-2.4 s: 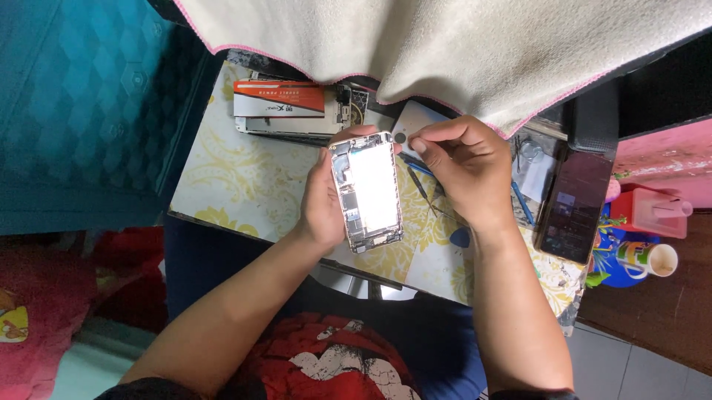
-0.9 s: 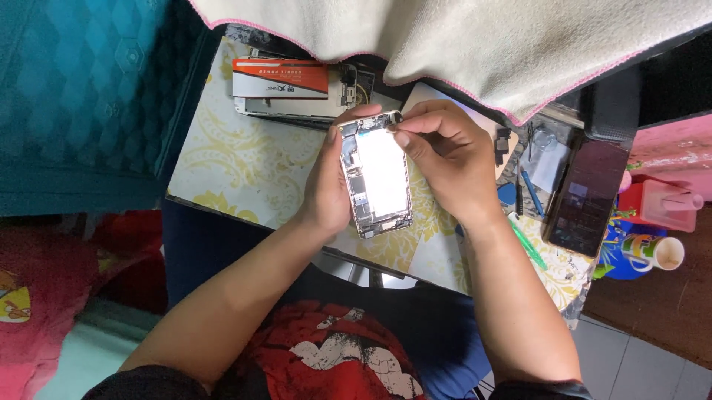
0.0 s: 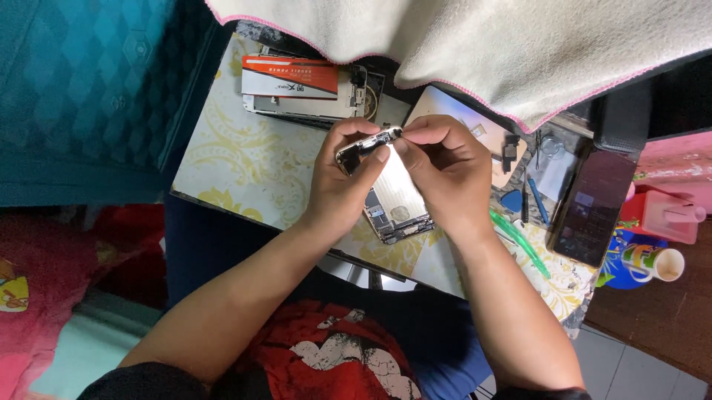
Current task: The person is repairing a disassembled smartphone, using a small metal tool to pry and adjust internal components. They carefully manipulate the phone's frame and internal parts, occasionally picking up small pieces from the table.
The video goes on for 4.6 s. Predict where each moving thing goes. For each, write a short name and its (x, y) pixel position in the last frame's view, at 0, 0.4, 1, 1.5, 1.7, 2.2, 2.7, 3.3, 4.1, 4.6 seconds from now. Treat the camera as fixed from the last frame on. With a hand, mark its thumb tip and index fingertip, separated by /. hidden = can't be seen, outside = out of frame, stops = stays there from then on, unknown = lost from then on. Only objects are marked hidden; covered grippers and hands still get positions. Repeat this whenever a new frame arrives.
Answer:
left hand: (378, 153)/(369, 134) (376, 144)/(363, 134) (384, 145)/(371, 135) (380, 144)/(371, 131) (378, 151)/(379, 133) (382, 156)/(385, 132) (373, 147)/(380, 133) (378, 147)/(386, 135) (373, 182)/(382, 130) (382, 179)/(390, 128)

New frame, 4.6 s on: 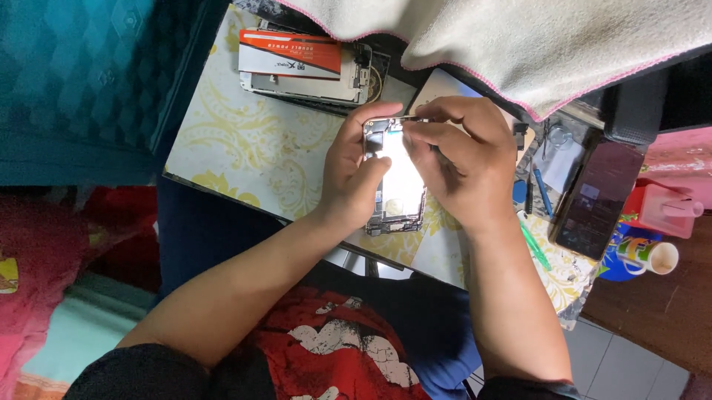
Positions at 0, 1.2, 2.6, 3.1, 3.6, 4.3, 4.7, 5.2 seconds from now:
small metal bracket: hidden hidden hidden hidden (413, 120) (399, 123) (392, 123) (390, 126)
left hand: (385, 165)/(395, 111) (376, 143)/(385, 106) (377, 143)/(390, 108) (379, 140)/(391, 108) (405, 132)/(405, 111) (378, 121)/(387, 94) (380, 129)/(383, 92) (381, 138)/(393, 98)
right hand: (413, 123)/(405, 129) (499, 117)/(497, 112) (464, 109)/(464, 109) (479, 101)/(464, 108) (432, 115)/(430, 115) (430, 118)/(432, 124) (415, 125)/(405, 132) (397, 121)/(402, 117)

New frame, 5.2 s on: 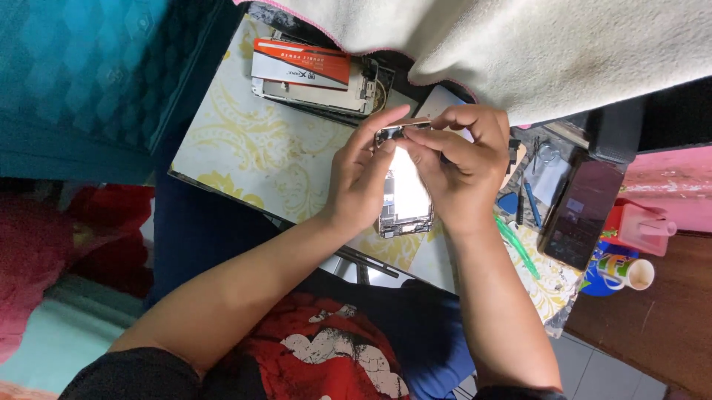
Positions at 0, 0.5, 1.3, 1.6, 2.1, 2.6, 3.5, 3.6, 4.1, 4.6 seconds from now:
right hand: (405, 129)/(409, 126) (406, 130)/(410, 122) (412, 132)/(422, 130) (412, 130)/(415, 130) (410, 134)/(412, 142) (405, 132)/(410, 133) (416, 134)/(412, 140) (416, 134)/(410, 140) (404, 137)/(411, 130) (406, 138)/(414, 136)

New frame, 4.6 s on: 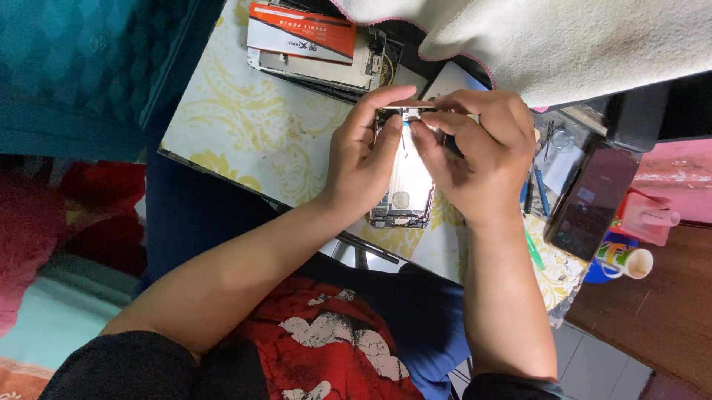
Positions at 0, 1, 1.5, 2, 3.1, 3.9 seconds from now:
opened smartphone chassis: (404, 166) (404, 165) (412, 155) (429, 142) (421, 152) (404, 156)
small metal bracket: (412, 113) (413, 114) (412, 108) (423, 105) (461, 111) hidden
left hand: (396, 117)/(409, 91) (396, 119)/(407, 93) (398, 125)/(409, 86) (399, 141)/(407, 80) (386, 120)/(405, 79) (404, 120)/(400, 89)
right hand: (417, 119)/(426, 118) (410, 124)/(432, 116) (420, 111)/(424, 105) (421, 112)/(434, 102) (477, 102)/(473, 107) (494, 104)/(497, 113)

